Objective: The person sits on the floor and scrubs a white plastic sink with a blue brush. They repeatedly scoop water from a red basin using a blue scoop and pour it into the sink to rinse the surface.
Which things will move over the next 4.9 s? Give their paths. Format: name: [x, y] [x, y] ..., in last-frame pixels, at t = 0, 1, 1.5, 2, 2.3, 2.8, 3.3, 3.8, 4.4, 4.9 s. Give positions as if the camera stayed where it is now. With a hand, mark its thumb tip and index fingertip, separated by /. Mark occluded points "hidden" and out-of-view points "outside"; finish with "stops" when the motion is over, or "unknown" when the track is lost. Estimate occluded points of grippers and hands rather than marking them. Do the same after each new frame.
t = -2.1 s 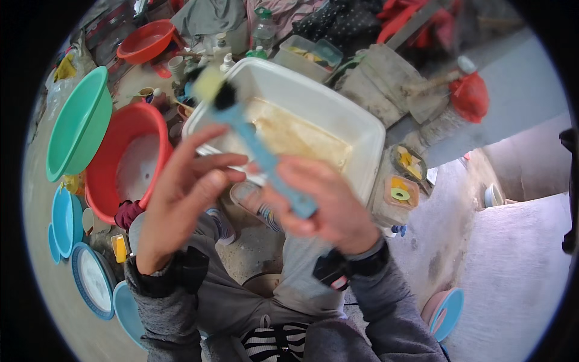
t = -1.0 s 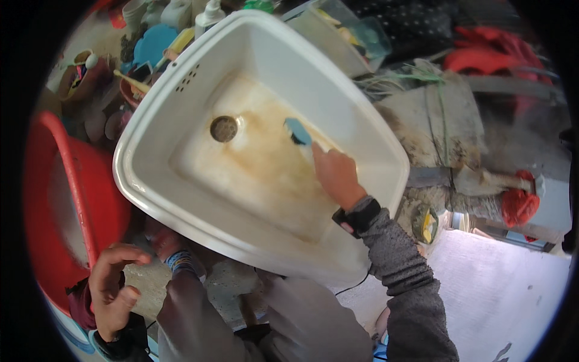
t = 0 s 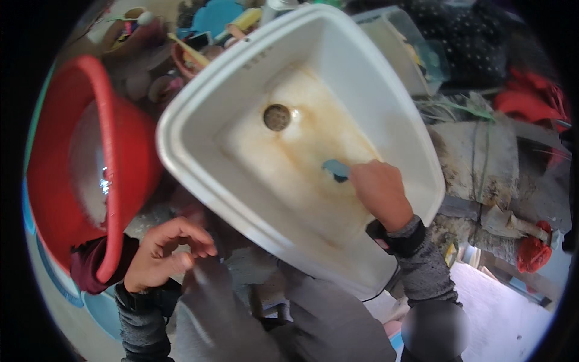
blue scrub brush: [344, 170] [349, 182] [345, 167] [358, 162] [413, 142] [516, 303] [507, 253] [511, 315] [489, 325] [479, 331]
left hand: [192, 260]/[207, 239] [94, 256]/[102, 255] [112, 243]/[117, 242] [88, 257]/[96, 247] [79, 302]/[82, 297] unknown
right hand: [355, 176]/[361, 180] [362, 201]/[364, 196] [358, 175]/[362, 176] [371, 169]/[376, 163] [440, 167]/[442, 153] [485, 342]/[466, 330] [476, 296]/[449, 299] [476, 329]/[444, 337] [464, 332]/[434, 340] [454, 341]/[435, 342]

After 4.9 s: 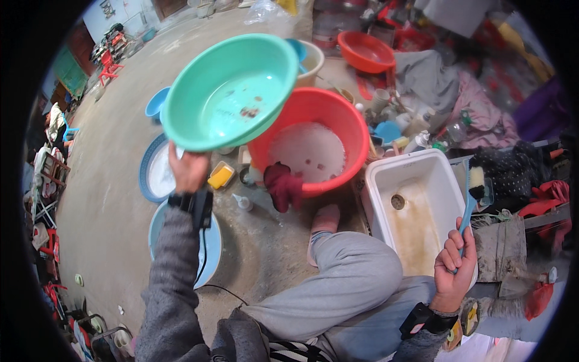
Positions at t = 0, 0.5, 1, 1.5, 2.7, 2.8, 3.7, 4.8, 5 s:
blue scrub brush: [470, 206] [474, 204] [471, 197] [473, 201] [469, 203] [467, 202] [464, 201] stops
green plastic basin: [231, 93] [276, 91] stops
light blue plastic basin: [188, 244] [188, 244] [185, 242] [188, 242] [192, 244] [202, 241] [135, 185] [141, 153] [139, 172]
left hand: [172, 138]/[193, 128] [200, 135]/[227, 134] [186, 285]/[200, 288] [170, 274]/[176, 271] [153, 276]/[162, 274] [166, 282]/[175, 279] [97, 214]/[102, 209] [127, 152]/[123, 155] [101, 179]/[104, 178]
right hand: [470, 231]/[460, 217] [476, 235]/[464, 220] [475, 229]/[460, 217] [477, 230]/[462, 219] [473, 228]/[460, 217] [473, 227]/[459, 217] [467, 227]/[454, 216] [460, 226]/[449, 212] [464, 231]/[452, 216]

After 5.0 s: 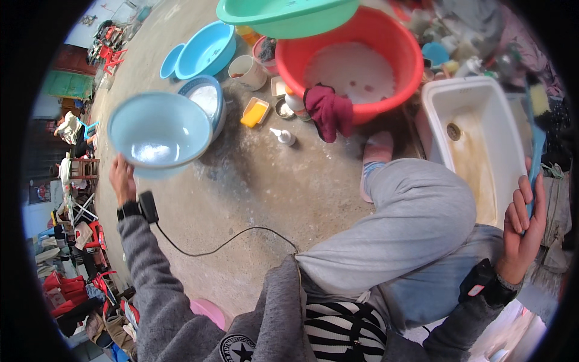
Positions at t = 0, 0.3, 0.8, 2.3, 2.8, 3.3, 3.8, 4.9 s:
blue scrub brush: [537, 140] [540, 139] [541, 152] [552, 160] [553, 166] [550, 168] [530, 146] [537, 147]
green plastic basin: [288, 13] [288, 13] [288, 13] [220, 200] [244, 183] stops
light blue plastic basin: [160, 132] [188, 183] [236, 181] [285, 160] stops
left hand: [120, 155]/[124, 153] [157, 238]/[162, 228] [227, 227]/[241, 223] [185, 242]/[197, 229] [170, 215]/[168, 214] outside outside outside
right hand: [539, 180]/[527, 159] [540, 182]/[527, 161] [541, 193]/[530, 171] [547, 206]/[537, 182] [547, 211]/[538, 189] [546, 210]/[533, 188] [536, 186]/[517, 170] [541, 181]/[526, 163]

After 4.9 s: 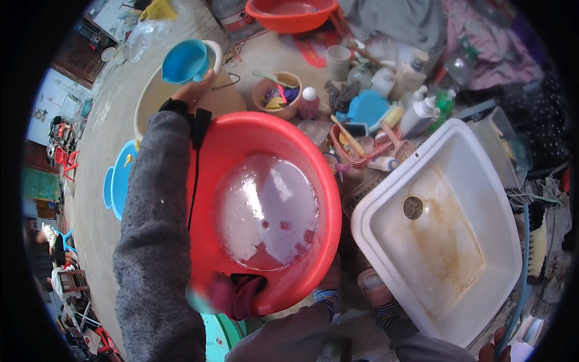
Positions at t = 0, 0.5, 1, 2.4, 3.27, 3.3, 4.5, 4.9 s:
blue scrub brush: [526, 285] [525, 300] [525, 331] [529, 333] hidden hidden [499, 353] [499, 348]
blue water scoop: [186, 62] [175, 88] [149, 156] [255, 189] [233, 208] [240, 213] [483, 303] [472, 235]
left hand: [212, 72]/[208, 84] [141, 100]/[147, 94] [96, 185]/[104, 184] [236, 218]/[231, 207] [182, 253]/[177, 260] [176, 261]/[171, 266] [466, 287]/[471, 273] [449, 232]/[453, 210]
right hand: [511, 347]/[497, 327] [501, 361]/[490, 345] outside/[499, 353] outside unknown

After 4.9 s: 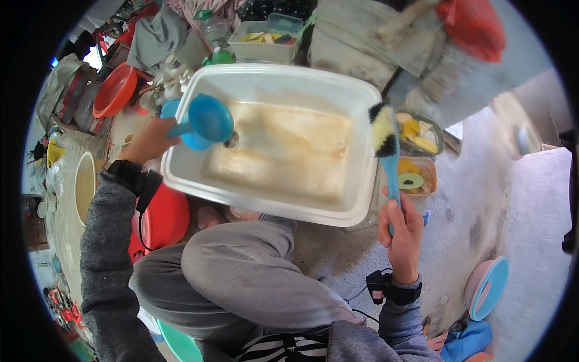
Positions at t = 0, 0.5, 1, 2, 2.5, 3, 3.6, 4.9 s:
blue scrub brush: [390, 165] [370, 163] [362, 164] [346, 166] [324, 167] [316, 165] [335, 175] [348, 179]
blue water scoop: [205, 122] [195, 117] [261, 162] [136, 88] [130, 218] [147, 211] [98, 185] [337, 114]
left hand: [177, 139]/[173, 128] [158, 142]/[157, 136] [224, 164]/[220, 175] [95, 133]/[105, 140] [117, 232]/[113, 227] [133, 219]/[135, 226] [79, 224]/[84, 219] [309, 111]/[305, 103]
right hand: [393, 201]/[384, 191] [374, 198]/[367, 192] [366, 196]/[360, 192] [353, 197]/[348, 195] [337, 196]/[334, 197] [339, 193]/[337, 192] [351, 201]/[346, 201] [357, 208]/[352, 210]

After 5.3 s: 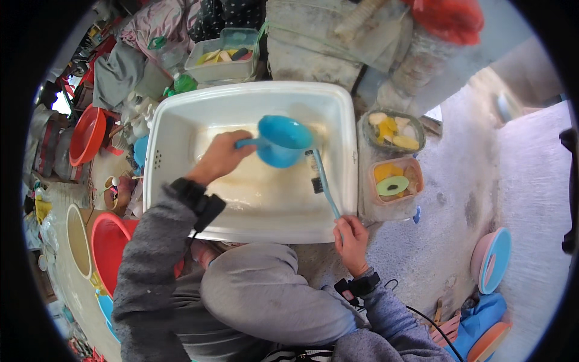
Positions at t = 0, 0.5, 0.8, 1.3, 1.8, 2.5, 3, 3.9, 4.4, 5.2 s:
blue scrub brush: [327, 190] [321, 141] [312, 118] [320, 117] [317, 122] [315, 186] [320, 129] [337, 215] [335, 198] [243, 215]
blue water scoop: [281, 141] [224, 164] [211, 170] [209, 172] [210, 176] [219, 174] [237, 159] [266, 177] [277, 176] [161, 188]
left hand: [254, 148]/[249, 140] [185, 182]/[187, 174] [174, 194]/[176, 185] [174, 195]/[174, 187] [178, 195]/[176, 185] [188, 198]/[187, 182] [208, 179]/[207, 161] [228, 192]/[236, 172] [235, 189]/[249, 170] [131, 212]/[132, 193]
right hand: [340, 220]/[337, 223] [320, 150]/[316, 152] [309, 109]/[309, 113] [315, 123]/[315, 126] [314, 130]/[314, 134] [336, 209]/[333, 194] [327, 123]/[329, 121] [355, 211]/[357, 209] [353, 208]/[355, 208] [259, 219]/[258, 215]

